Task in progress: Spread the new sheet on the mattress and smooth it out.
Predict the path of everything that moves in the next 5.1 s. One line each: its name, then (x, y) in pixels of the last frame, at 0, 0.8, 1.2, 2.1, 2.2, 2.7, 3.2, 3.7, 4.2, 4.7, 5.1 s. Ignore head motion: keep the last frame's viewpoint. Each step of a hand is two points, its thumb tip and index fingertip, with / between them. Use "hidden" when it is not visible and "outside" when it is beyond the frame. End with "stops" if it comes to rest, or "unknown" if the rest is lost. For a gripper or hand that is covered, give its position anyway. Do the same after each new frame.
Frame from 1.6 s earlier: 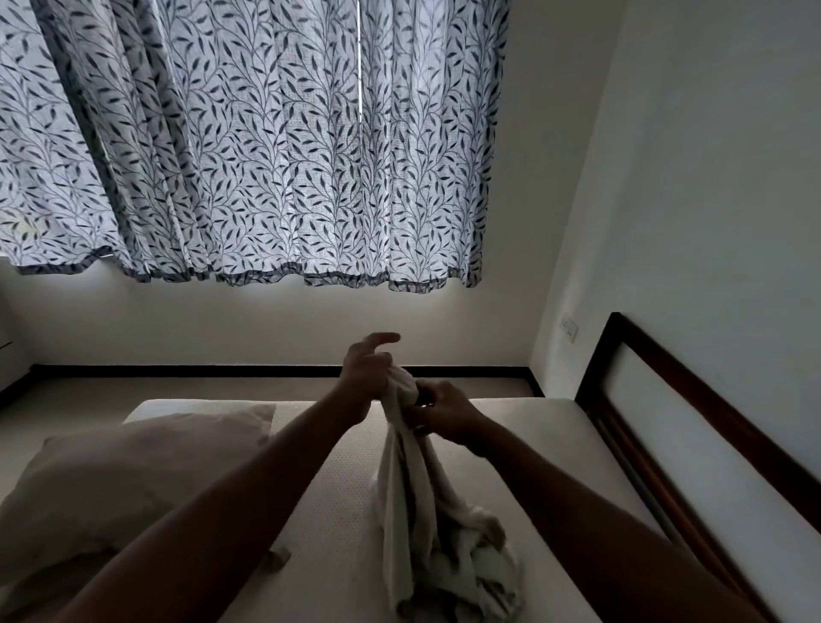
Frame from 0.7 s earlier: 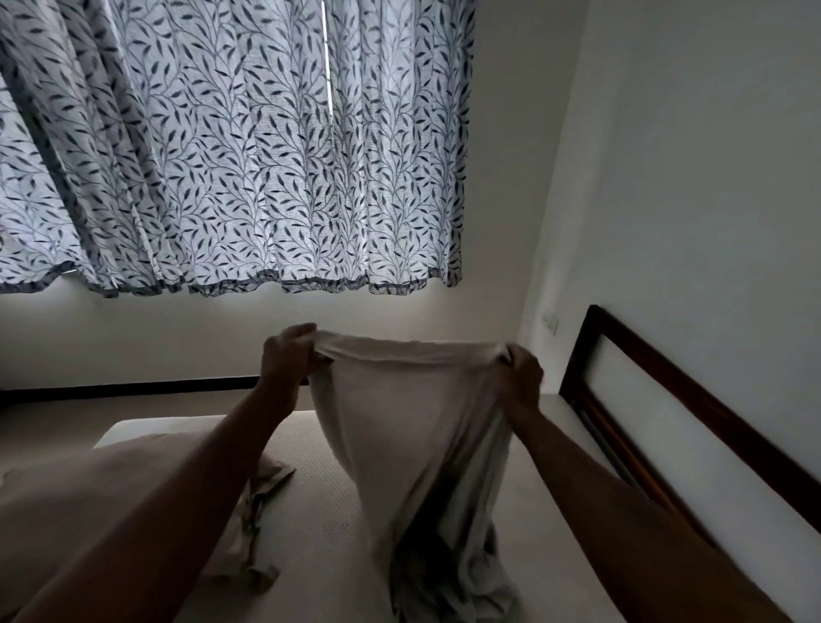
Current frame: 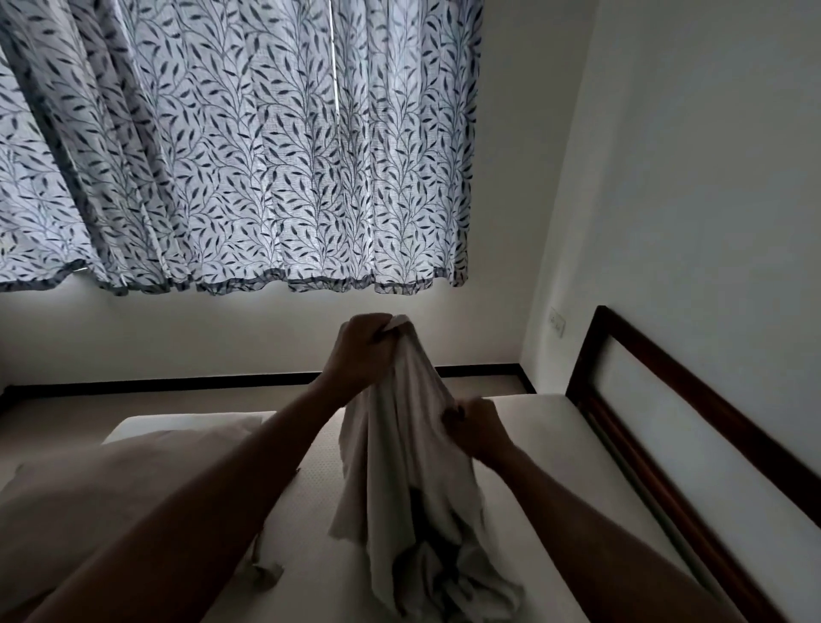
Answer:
light grey bed sheet: (413, 482) (395, 465) (390, 462) (412, 489) (417, 490) (414, 461) (412, 488) (429, 442) (423, 469) (431, 453) (424, 458)
left hand: (394, 330)/(378, 347) (377, 309)/(371, 323) (297, 322)/(291, 347) (368, 360)/(366, 370) (395, 357)/(393, 365) (316, 408)/(315, 415) (404, 335)/(402, 337) (311, 410)/(306, 419) (412, 315)/(393, 329) (342, 404)/(345, 399) (358, 334)/(340, 353)
right hand: (446, 411)/(456, 428) (421, 429)/(437, 432) (501, 295)/(493, 301) (434, 350)/(433, 347) (405, 374)/(401, 352) (524, 302)/(509, 298) (430, 357)/(424, 360) (505, 298)/(491, 298) (438, 338)/(430, 343) (471, 303)/(461, 307) (456, 328)/(443, 328)

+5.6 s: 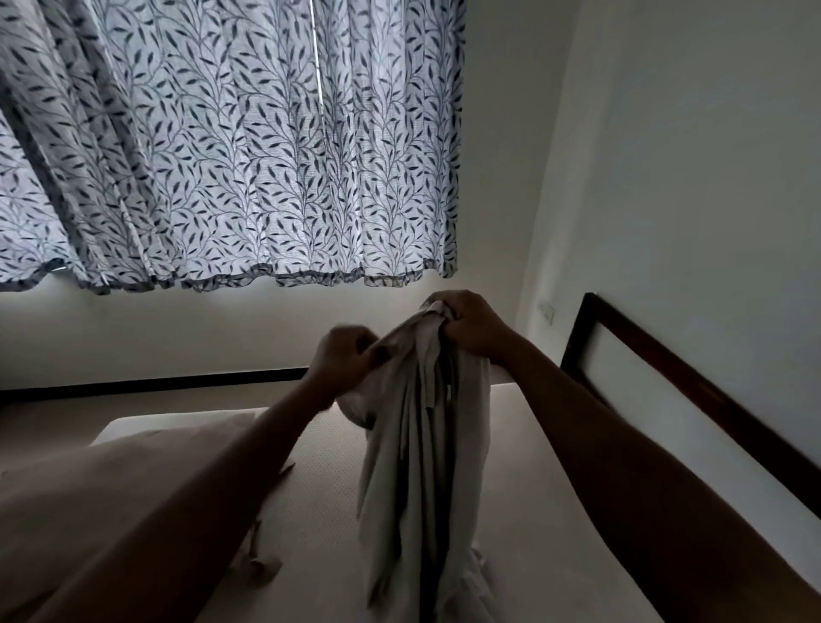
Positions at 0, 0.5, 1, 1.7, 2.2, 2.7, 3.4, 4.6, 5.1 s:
light grey bed sheet: (423, 462) (438, 423) (412, 456) (401, 395) (436, 460) (377, 489) (361, 559) (340, 543) (338, 517)
left hand: (393, 345)/(372, 360) (290, 309)/(289, 337) (404, 351)/(378, 362) (333, 211)/(347, 208) (314, 341)/(326, 352) (188, 392)/(194, 399) (378, 488)/(376, 448) (383, 393)/(369, 400) (311, 306)/(305, 324)
right hand: (438, 324)/(425, 322) (494, 294)/(473, 282) (432, 321)/(423, 323) (439, 246)/(421, 237) (470, 345)/(452, 338) (367, 387)/(359, 373) (373, 455)/(384, 459) (381, 385)/(379, 388) (431, 468)/(437, 479)

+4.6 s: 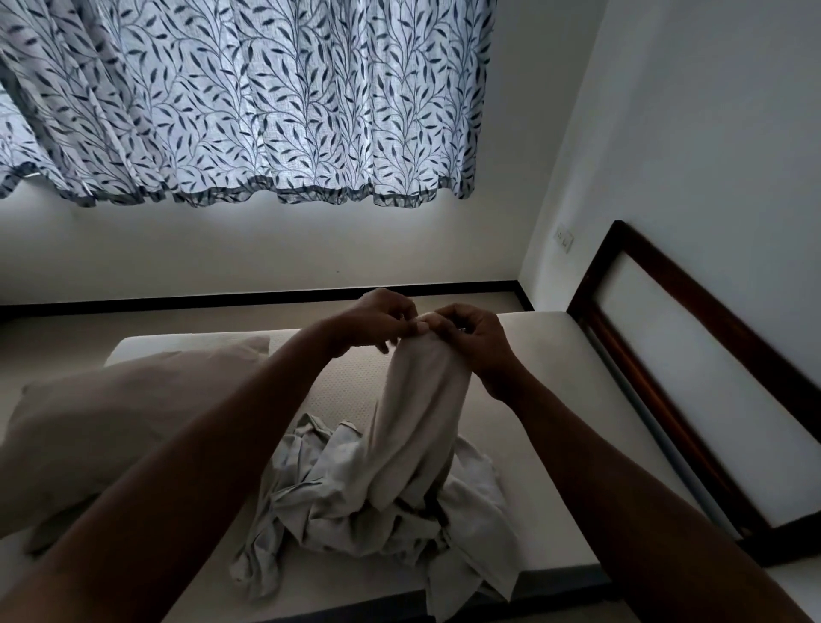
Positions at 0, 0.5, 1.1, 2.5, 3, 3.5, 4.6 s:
light grey bed sheet: (391, 475) (383, 449) (391, 461) (421, 424) (394, 426) (403, 448) (500, 419)
left hand: (430, 328)/(414, 335) (354, 229)/(348, 251) (404, 259)/(399, 264) (391, 285)/(379, 256) (375, 241)/(367, 259) (421, 250)/(425, 256) (551, 367)/(544, 355)
right hand: (429, 320)/(425, 323) (465, 400)/(471, 410) (433, 385)/(438, 386) (461, 214)/(467, 233) (506, 372)/(512, 379) (408, 320)/(392, 289) (677, 304)/(671, 298)

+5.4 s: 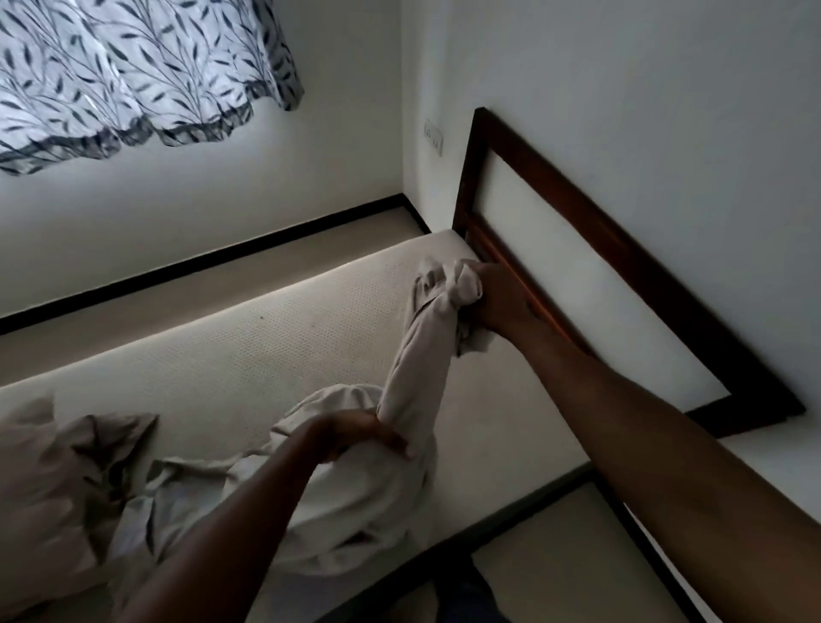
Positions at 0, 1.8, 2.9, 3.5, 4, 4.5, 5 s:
light grey bed sheet: (359, 475) (333, 433) (56, 608) (148, 554) (346, 438) stops
left hand: (409, 463)/(408, 433) (275, 554)/(284, 528) outside outside outside outside (376, 580)/(373, 542)
right hand: (450, 298)/(454, 291) (297, 455)/(314, 458) (66, 597)/(72, 603) outside outside outside (474, 527)/(481, 493)

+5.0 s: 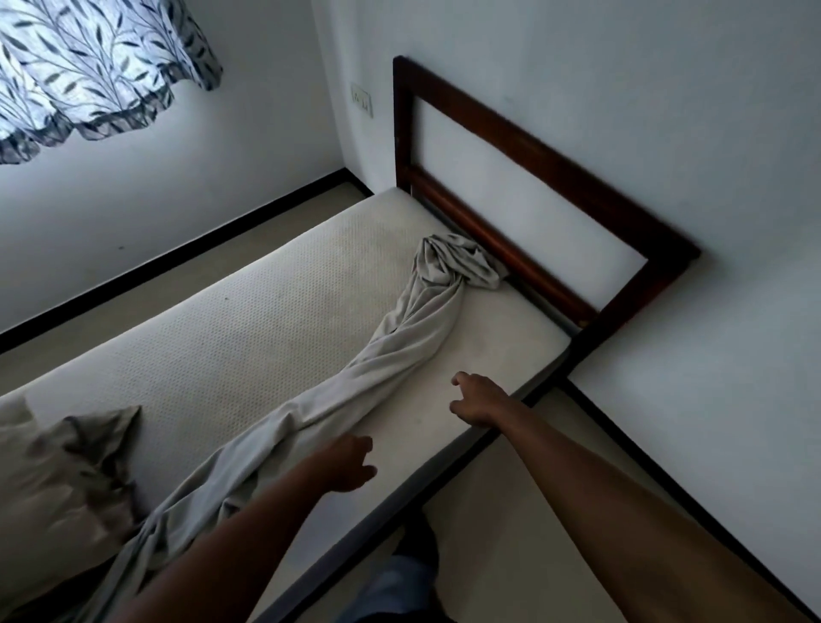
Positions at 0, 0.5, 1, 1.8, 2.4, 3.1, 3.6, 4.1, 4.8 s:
light grey bed sheet: (327, 405) (327, 405) (416, 320) (439, 303) (435, 329) (405, 308) (403, 310) (351, 248) (360, 260)
left hand: (375, 465)/(369, 441) (422, 329)/(415, 322) (409, 311)/(398, 307) (421, 334)/(416, 315) (403, 317)/(396, 317) (320, 284)/(315, 284) (344, 293)/(336, 300) (331, 247)/(310, 226) (404, 309)/(409, 296)
right hand: (453, 405)/(455, 381) (491, 336)/(489, 324) (441, 279)/(434, 275) (534, 360)/(534, 364) (434, 264)/(428, 245) (432, 261)/(436, 260) (430, 250)/(429, 254) (382, 208)/(385, 189) (476, 229)/(476, 221)

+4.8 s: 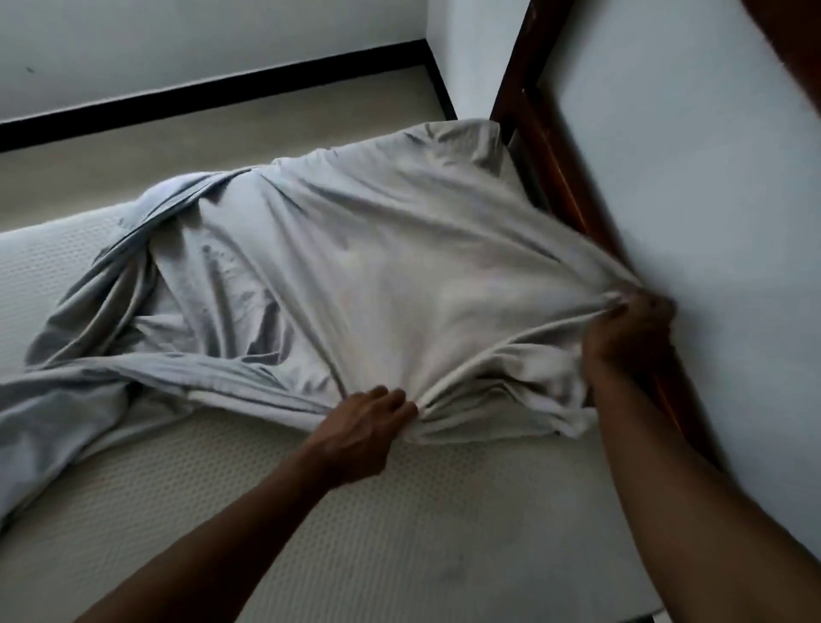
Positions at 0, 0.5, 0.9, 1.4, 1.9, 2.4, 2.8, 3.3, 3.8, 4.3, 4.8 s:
light grey bed sheet: (340, 289) (346, 315) (357, 328) (348, 378) (335, 482) (329, 531) (330, 536) (381, 532) (431, 491) (384, 465) (354, 452)
left hand: (387, 439)/(407, 415) (348, 449)/(344, 469) (411, 442)/(414, 445) (375, 618)/(357, 617) outside outside outside outside outside outside outside
right hand: (612, 313)/(620, 290) (522, 405)/(525, 432) (540, 527)/(541, 535) (543, 466)/(552, 484) (571, 618)/(579, 616) outside outside/(549, 622) outside outside (633, 582)/(660, 574) (629, 583)/(693, 572)

